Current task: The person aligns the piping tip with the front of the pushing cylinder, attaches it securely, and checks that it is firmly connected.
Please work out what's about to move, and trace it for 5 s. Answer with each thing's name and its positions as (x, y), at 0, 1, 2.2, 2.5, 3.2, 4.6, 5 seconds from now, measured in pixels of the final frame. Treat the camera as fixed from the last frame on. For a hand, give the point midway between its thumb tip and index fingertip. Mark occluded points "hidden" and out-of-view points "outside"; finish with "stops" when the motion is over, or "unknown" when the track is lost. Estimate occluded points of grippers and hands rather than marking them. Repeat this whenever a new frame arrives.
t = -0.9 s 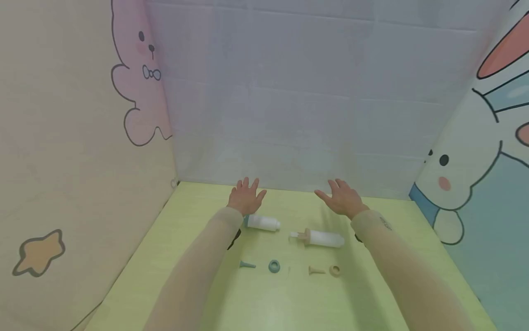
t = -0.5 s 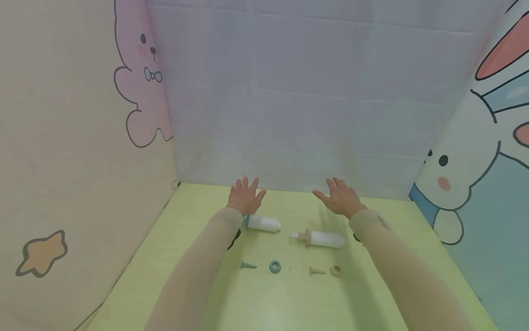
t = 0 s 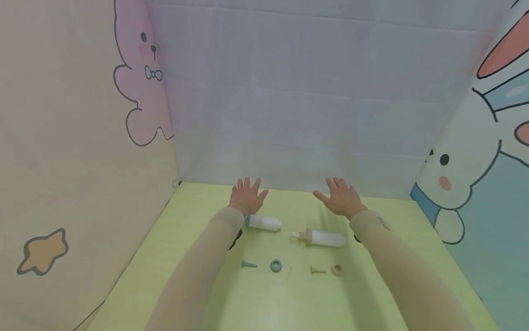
left hand: (262, 185) (259, 197) (262, 228) (261, 239) (254, 253) (252, 261) (255, 259)
right hand: (320, 186) (295, 205) (277, 243) (275, 250) (272, 263) (272, 263) (273, 258)

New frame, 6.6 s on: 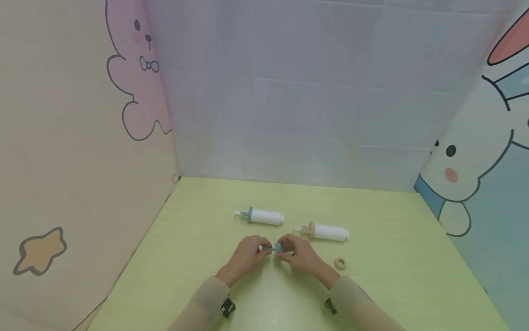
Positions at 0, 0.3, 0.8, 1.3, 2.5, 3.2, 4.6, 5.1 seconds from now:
blue piping tip: (270, 249) (272, 248) (277, 246) (282, 246) (289, 246) (292, 246) (294, 250) (295, 251)
left hand: (271, 251) (274, 250) (279, 248) (279, 247) (281, 246) (281, 246) (281, 246) (271, 233)

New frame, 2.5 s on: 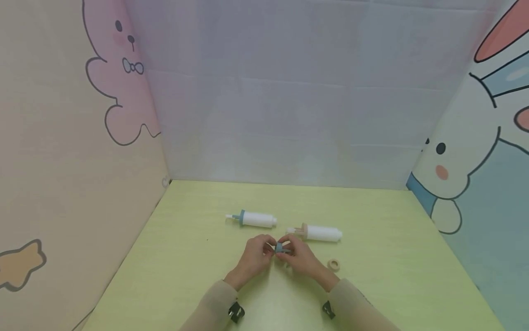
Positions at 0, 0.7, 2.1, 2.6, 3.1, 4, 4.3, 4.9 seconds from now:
blue piping tip: (282, 249) (284, 250) (286, 253) stops
left hand: (274, 249) (273, 250) (273, 250) (263, 236) (259, 222) stops

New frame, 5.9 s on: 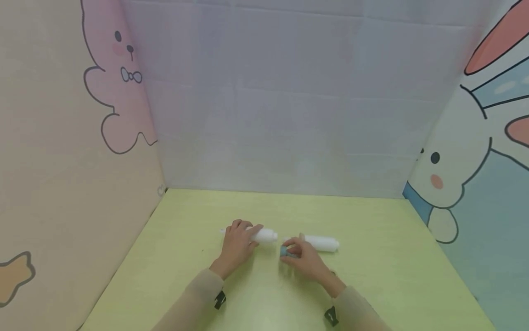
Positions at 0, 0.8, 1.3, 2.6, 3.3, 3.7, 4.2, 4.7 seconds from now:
white piping cylinder with blue plunger: (257, 234) (261, 243) (262, 244) stops
left hand: (260, 235) (264, 244) stops

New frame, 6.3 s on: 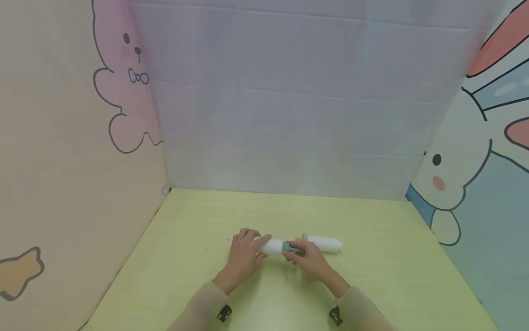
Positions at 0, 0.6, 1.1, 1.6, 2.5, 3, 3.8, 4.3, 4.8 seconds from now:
white piping cylinder with blue plunger: (264, 245) (265, 246) (264, 245) (260, 244) (245, 246) stops
blue piping tip: (295, 249) (295, 250) (294, 250) (289, 249) (274, 249) stops
blue coupler ring: (286, 247) (285, 248) (284, 248) (279, 246) (264, 248) stops
left hand: (268, 246) (268, 247) (267, 247) (262, 246) (248, 246) stops
right hand: (283, 249) (283, 251) (282, 248) (277, 245) (264, 248) stops

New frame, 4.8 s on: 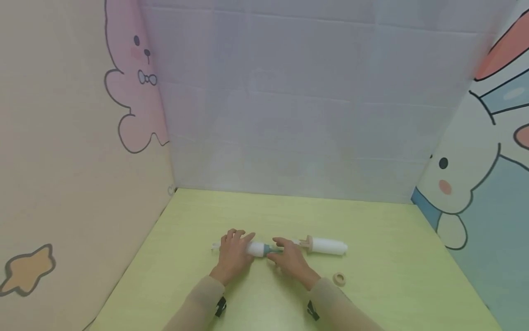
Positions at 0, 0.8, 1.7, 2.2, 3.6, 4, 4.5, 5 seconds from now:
beige coupler ring: (339, 279) (339, 279) (339, 279) (339, 279) (336, 277) (333, 272) (323, 271) (321, 270)
left hand: (251, 245) (263, 246) (305, 266) (313, 272) (310, 280) (308, 275) stops
right hand: (269, 247) (295, 244) (331, 260) (335, 268) (332, 277) (329, 272) (321, 270) (319, 270)

